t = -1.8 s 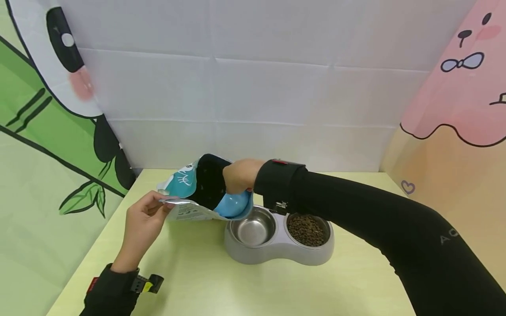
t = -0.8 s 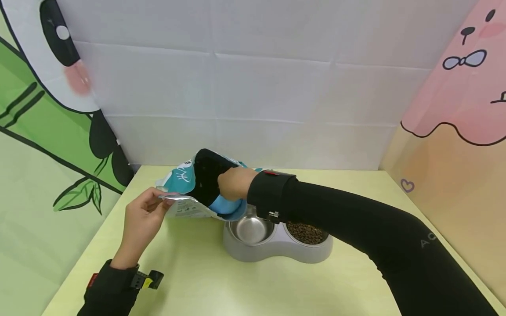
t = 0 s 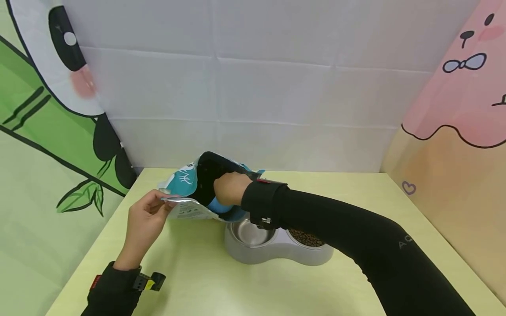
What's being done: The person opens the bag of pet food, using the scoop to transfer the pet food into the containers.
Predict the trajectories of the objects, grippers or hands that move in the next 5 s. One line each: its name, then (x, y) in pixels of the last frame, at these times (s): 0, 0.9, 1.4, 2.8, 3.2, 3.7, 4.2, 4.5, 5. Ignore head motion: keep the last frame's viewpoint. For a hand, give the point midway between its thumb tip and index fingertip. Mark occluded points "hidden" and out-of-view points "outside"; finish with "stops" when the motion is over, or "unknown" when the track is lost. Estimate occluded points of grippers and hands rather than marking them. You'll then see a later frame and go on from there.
blue plastic scoop: (221, 205) (214, 202) (214, 194) (208, 187) (208, 186) (208, 186) (210, 186) (212, 187) (216, 185)
right hand: (217, 196) (214, 197) (217, 196) (213, 191) (214, 191) (214, 190) (217, 192) (222, 194) (230, 195)

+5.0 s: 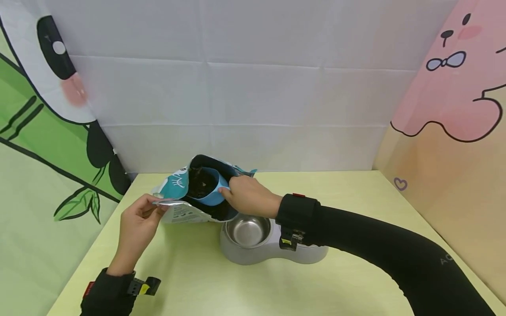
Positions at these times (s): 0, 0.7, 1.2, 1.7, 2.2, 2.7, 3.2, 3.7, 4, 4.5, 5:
blue plastic scoop: (208, 187) (209, 187) (213, 186) (216, 188) (217, 187) (218, 187) (220, 184) (224, 183) (223, 183) (227, 184) (230, 186)
right hand: (223, 196) (226, 196) (233, 197) (237, 198) (239, 198) (242, 198) (246, 196) (253, 194) (255, 195) (259, 198) (263, 201)

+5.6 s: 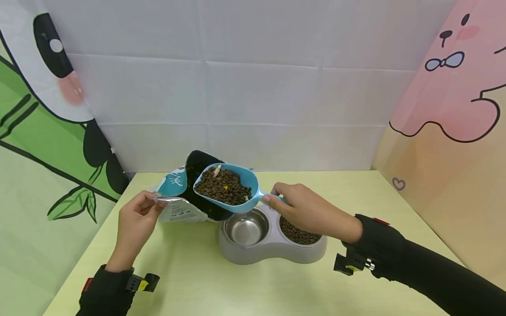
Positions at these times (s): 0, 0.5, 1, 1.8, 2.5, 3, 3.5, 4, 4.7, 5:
blue plastic scoop: (229, 188) (227, 187) (236, 182) (267, 165) (279, 171) (283, 174) (285, 182) (281, 192) (273, 207) (271, 212)
right hand: (262, 202) (260, 204) (270, 198) (296, 184) (306, 188) (309, 191) (310, 199) (305, 207) (297, 217) (295, 219)

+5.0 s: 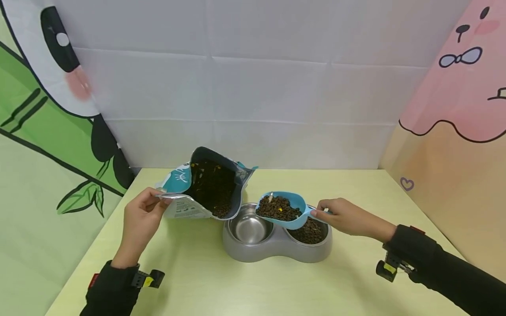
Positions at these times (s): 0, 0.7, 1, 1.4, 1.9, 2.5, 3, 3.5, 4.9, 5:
blue plastic scoop: (283, 210) (280, 218) (280, 218) (279, 220) (278, 219) (277, 217) (276, 215) (276, 213) (278, 209) (278, 209)
right hand: (308, 217) (301, 221) (300, 220) (298, 219) (296, 218) (294, 216) (292, 214) (291, 212) (294, 207) (295, 207)

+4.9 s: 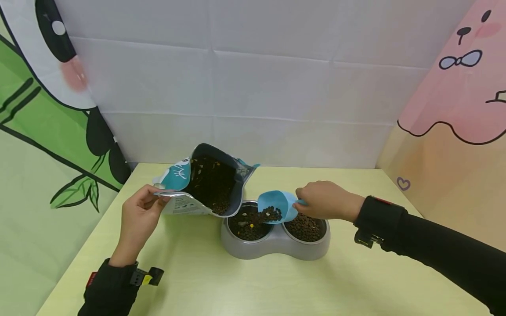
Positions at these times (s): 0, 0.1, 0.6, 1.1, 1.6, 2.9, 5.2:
blue plastic scoop: (278, 207) (279, 207) (275, 204) (280, 199) (285, 195) (262, 184) (235, 190)
right hand: (295, 206) (295, 205) (291, 205) (299, 200) (311, 197) (299, 186) (242, 182)

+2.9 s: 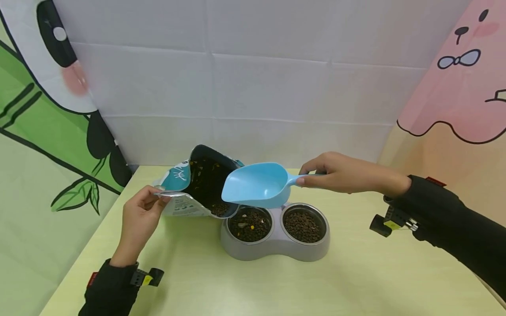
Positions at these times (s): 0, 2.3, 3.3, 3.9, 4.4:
blue plastic scoop: (258, 185) (231, 191) (233, 197) (229, 202) (222, 204)
right hand: (295, 187) (238, 183) (226, 185) (219, 187) (214, 190)

